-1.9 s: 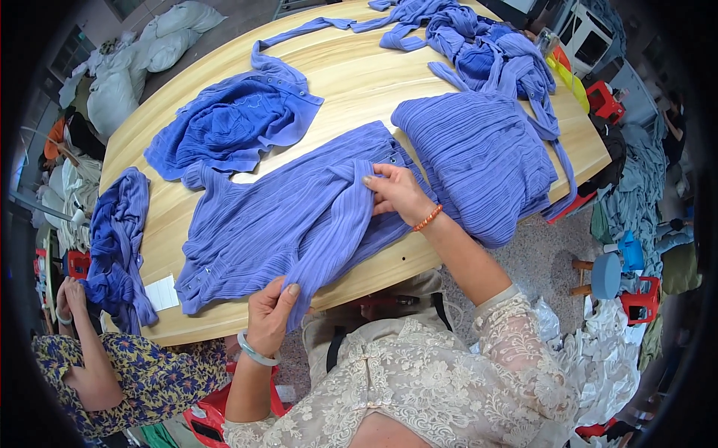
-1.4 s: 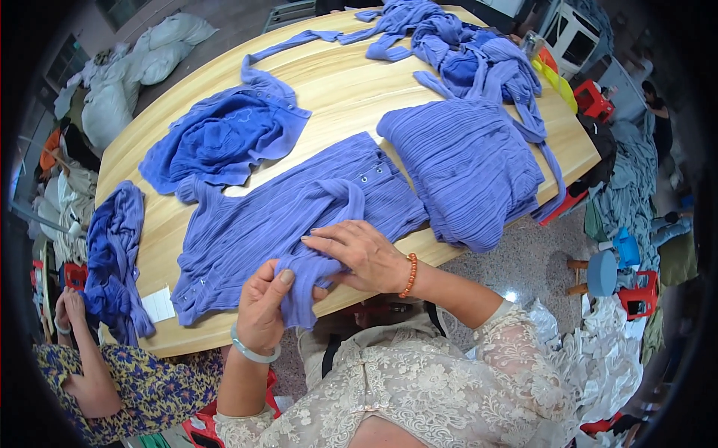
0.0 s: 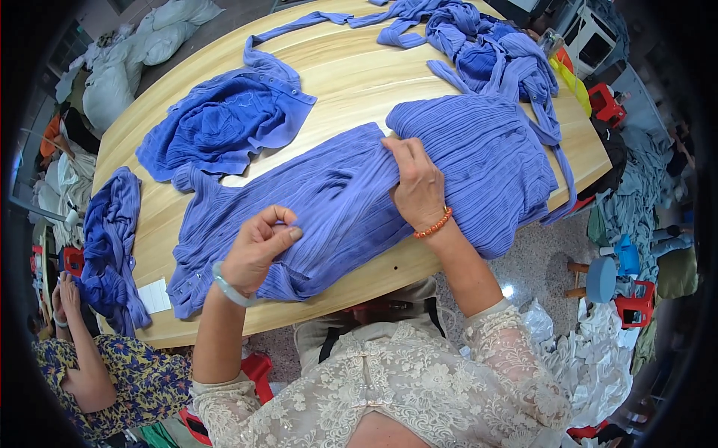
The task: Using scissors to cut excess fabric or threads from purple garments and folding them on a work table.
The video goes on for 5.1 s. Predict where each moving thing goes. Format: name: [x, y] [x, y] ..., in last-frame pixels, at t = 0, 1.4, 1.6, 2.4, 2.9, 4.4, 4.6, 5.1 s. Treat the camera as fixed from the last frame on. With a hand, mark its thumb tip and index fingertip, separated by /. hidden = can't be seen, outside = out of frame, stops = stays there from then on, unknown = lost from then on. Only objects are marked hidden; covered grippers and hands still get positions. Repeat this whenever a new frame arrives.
purple ribbed cardigan: [294, 222] [282, 226] [283, 224] [278, 227] [280, 231] [275, 247] [278, 250] [250, 249]
left hand: [299, 231]/[297, 221] [337, 272]/[314, 227] [335, 271]/[313, 228] [330, 273]/[310, 231] [236, 214]/[234, 195] [237, 238]/[237, 233] stops
right hand: [403, 166]/[389, 143] [391, 195]/[385, 168] [383, 186]/[390, 159] [386, 166]/[386, 149] [363, 147]/[356, 134] [235, 175]/[239, 176] [221, 181]/[228, 169] [183, 135]/[185, 128]

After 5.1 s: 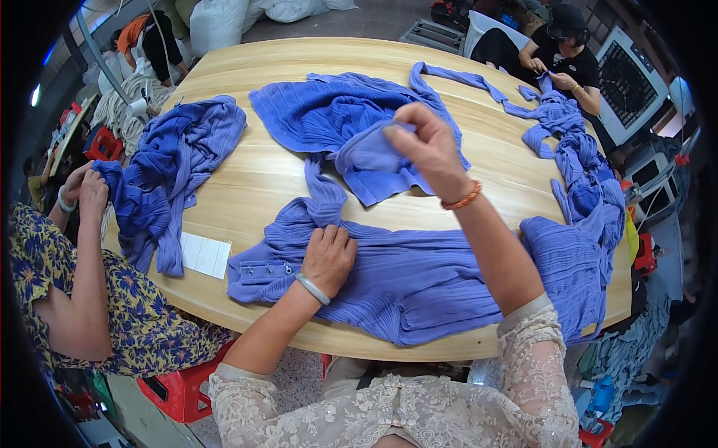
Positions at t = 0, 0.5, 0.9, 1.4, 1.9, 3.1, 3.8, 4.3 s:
purple ribbed cardigan: [376, 274] [397, 282] [405, 285] [406, 278] [418, 275] [470, 291] [459, 290] [447, 288]
left hand: [348, 250]/[347, 248] [343, 243]/[342, 243] [339, 242]/[341, 238] [337, 241]/[337, 239] [370, 233]/[375, 220] [470, 277]/[484, 215] [502, 214]/[503, 211] [468, 208]/[478, 207]
right hand: [387, 131]/[391, 126] [591, 106]/[584, 81] [651, 121]/[645, 102] [619, 156]/[612, 143] [594, 180]/[586, 172] [559, 217]/[552, 216] [508, 234]/[487, 214] [503, 225]/[500, 206]

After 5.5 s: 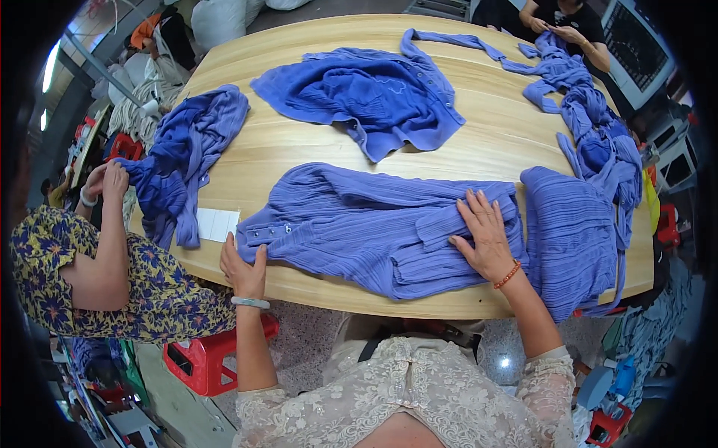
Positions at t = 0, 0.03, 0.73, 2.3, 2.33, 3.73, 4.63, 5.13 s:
purple ribbed cardigan: [379, 230] [379, 229] [402, 222] [458, 232] [459, 231] [402, 242] [570, 207] [581, 239]
left hand: [265, 248]/[233, 231] [260, 250]/[227, 235] [257, 228]/[249, 204] [424, 221]/[408, 206] [426, 219]/[411, 206] [362, 247]/[378, 232] [575, 213]/[569, 198] [581, 227]/[576, 221]
right hand: [454, 238]/[462, 200] [453, 238]/[460, 199] [281, 241]/[270, 198] [522, 243]/[520, 233] [523, 246]/[521, 237] [380, 313]/[378, 296] [577, 240]/[582, 225] [607, 265]/[611, 252]

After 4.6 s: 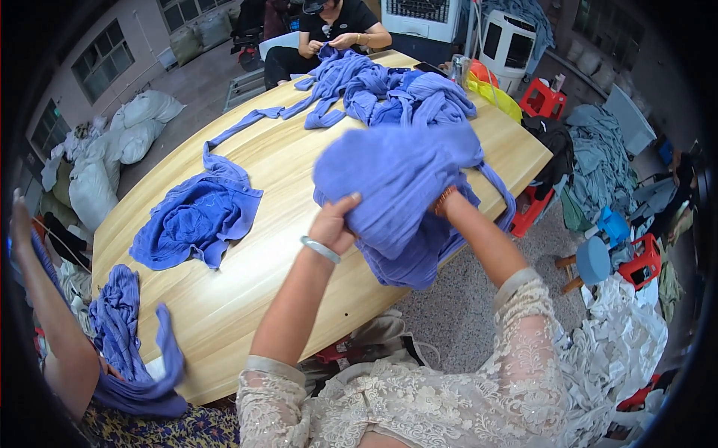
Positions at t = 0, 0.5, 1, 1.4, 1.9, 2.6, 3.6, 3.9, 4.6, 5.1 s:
purple ribbed cardigan: [393, 179] [431, 189] [389, 192] [392, 199] stops
purple ribbed cardigan with snaps: [135, 386] [135, 386] [135, 386] [135, 386] [174, 321] [239, 306] [234, 294] [209, 299] [198, 306] [191, 308]
red air blow gun: hidden hidden hidden hidden hidden [369, 359] [301, 268] [303, 243] [284, 235] [308, 210]
left hand: [359, 193]/[360, 183] [384, 194]/[387, 190] [399, 216]/[392, 216] [221, 331]/[202, 318] [269, 340]/[248, 316] [240, 325]/[228, 310] [200, 329]/[194, 315] [196, 325]/[189, 312] [200, 320]/[192, 310] [200, 332]/[197, 325]
right hand: [409, 200]/[411, 183] [477, 186]/[474, 172] [421, 194]/[414, 164] [411, 204]/[405, 181] [345, 374]/[336, 367] [386, 360]/[388, 353] [316, 281]/[316, 274] [316, 258]/[319, 249] [299, 246]/[300, 240] [320, 228]/[327, 221]

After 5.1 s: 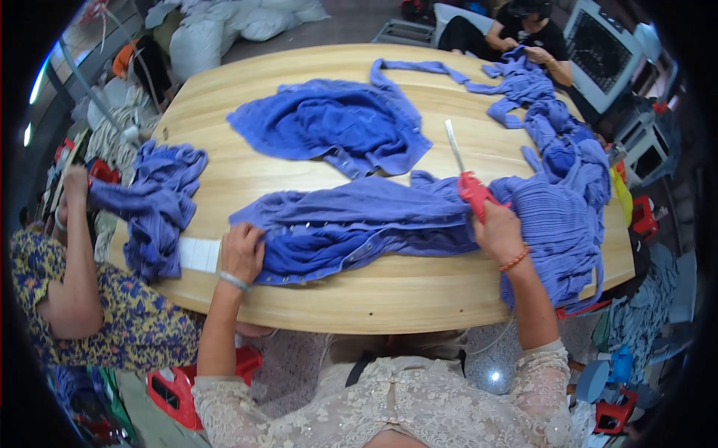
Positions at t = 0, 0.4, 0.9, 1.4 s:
purple ribbed cardigan with snaps: [359, 224] [355, 224] [334, 229] [326, 221]
red air blow gun: [472, 192] [475, 194] [465, 221] [366, 256]
left hand: [259, 242]/[262, 234] [251, 233]/[254, 230] [310, 268]/[291, 234] [303, 268]/[289, 232]
right hand: [474, 216]/[483, 213] [475, 219]/[485, 217] [473, 237]/[479, 228] [381, 270]/[380, 248]

